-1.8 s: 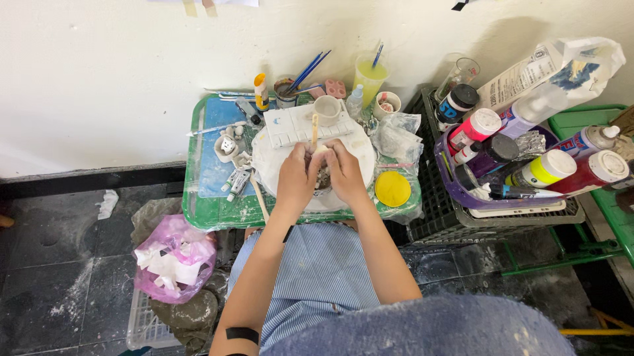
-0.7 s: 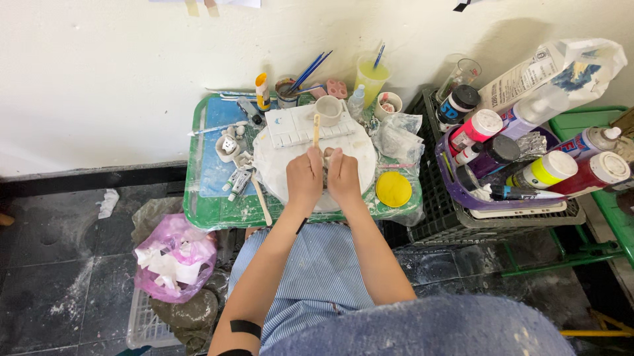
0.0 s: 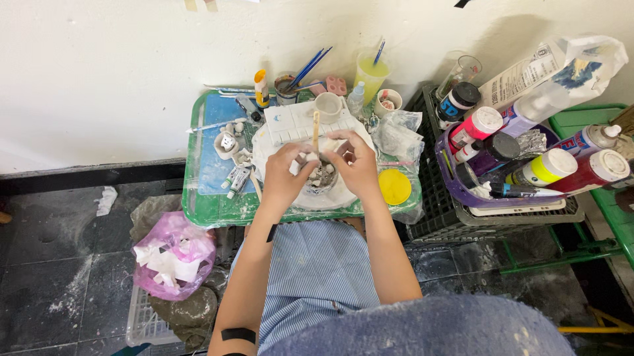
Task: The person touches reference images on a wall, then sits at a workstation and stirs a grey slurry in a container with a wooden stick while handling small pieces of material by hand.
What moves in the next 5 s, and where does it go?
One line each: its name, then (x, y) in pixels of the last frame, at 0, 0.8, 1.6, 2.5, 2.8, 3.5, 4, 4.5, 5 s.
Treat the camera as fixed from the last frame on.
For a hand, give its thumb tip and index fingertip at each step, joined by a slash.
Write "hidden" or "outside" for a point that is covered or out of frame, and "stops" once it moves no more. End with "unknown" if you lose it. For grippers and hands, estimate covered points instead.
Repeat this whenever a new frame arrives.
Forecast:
left hand: (317, 163)/(310, 148) (317, 155)/(317, 147) (314, 151)/(314, 149) (313, 148)/(312, 154) (313, 149)/(307, 159) (317, 148)/(312, 159) (305, 146)/(305, 158) (309, 148)/(318, 154) (293, 163)/(290, 161)
right hand: (326, 154)/(330, 136) (325, 155)/(318, 139) (322, 154)/(320, 145) (326, 149)/(321, 155) (318, 148)/(314, 153) (325, 144)/(319, 155) (322, 144)/(313, 146) (316, 148)/(313, 151) (326, 162)/(327, 146)

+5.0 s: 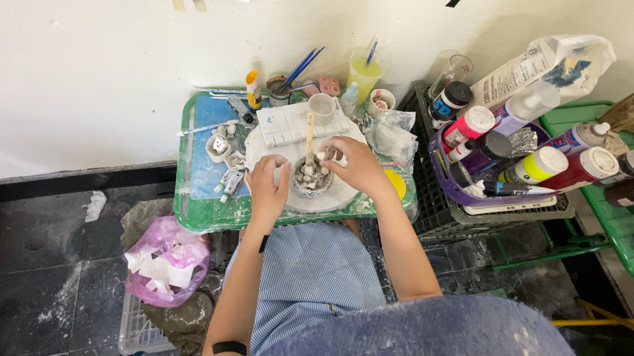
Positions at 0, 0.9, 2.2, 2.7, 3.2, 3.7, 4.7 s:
wooden stirring stick: (310, 138) (306, 147) (329, 145) (340, 152) (348, 164) (346, 164) (333, 142)
left hand: (288, 166)/(285, 164) (330, 193)/(286, 146) (326, 193)/(294, 154) (328, 195)/(293, 157) (330, 195)/(294, 157) (329, 194)/(292, 150) (326, 195)/(289, 149)
right hand: (321, 165)/(321, 149) (303, 142)/(301, 142) (328, 133)/(325, 136) (342, 134)/(339, 142) (352, 149)/(346, 156) (350, 153)/(344, 160) (338, 123)/(331, 129)

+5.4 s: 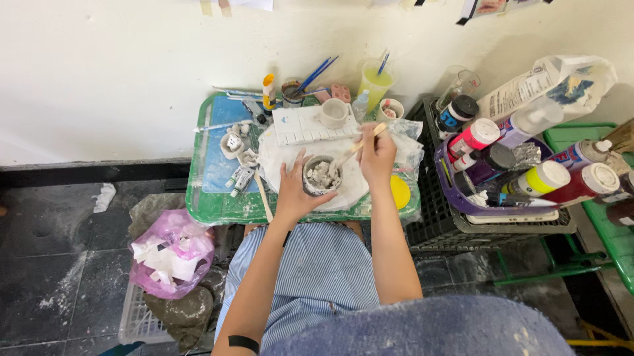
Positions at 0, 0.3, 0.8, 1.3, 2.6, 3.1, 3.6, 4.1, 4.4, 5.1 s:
wooden stirring stick: (359, 145) (335, 155) (350, 154) (341, 153) (358, 163) (333, 167) (346, 153) (343, 153) (341, 154) (352, 153)
right hand: (367, 130)/(360, 132) (343, 140)/(340, 143) (356, 142)/(351, 147) (348, 138)/(345, 148) (367, 148)/(358, 157) (331, 164)/(328, 173) (352, 138)/(343, 148) (348, 139)/(345, 136) (343, 142)/(340, 142) (354, 145)/(350, 152)

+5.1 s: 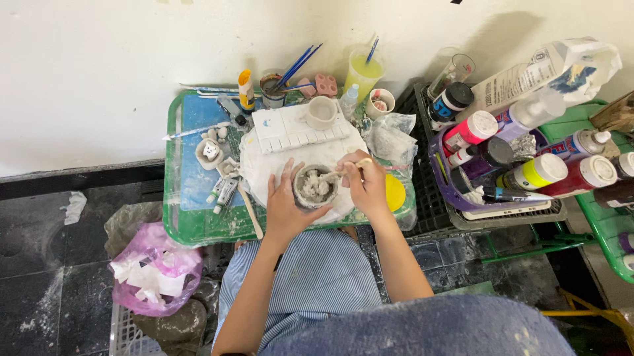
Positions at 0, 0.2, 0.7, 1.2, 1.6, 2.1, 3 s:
wooden stirring stick: (346, 171) (348, 166) (346, 157) (347, 172) (347, 165) stops
round container of grey slurry: (316, 186) (319, 186) (320, 179) (315, 172) stops
left hand: (330, 209)/(292, 161) (330, 210)/(297, 155) (329, 207)/(301, 152) (321, 197)/(294, 143) (326, 195)/(294, 142) (324, 197)/(299, 147) (322, 193)/(296, 144)
right hand: (348, 162)/(343, 168) (350, 158)/(342, 167) (341, 153)/(336, 161) (347, 174)/(340, 181) (346, 164)/(339, 173) (353, 175)/(342, 138) (337, 190)/(347, 153)

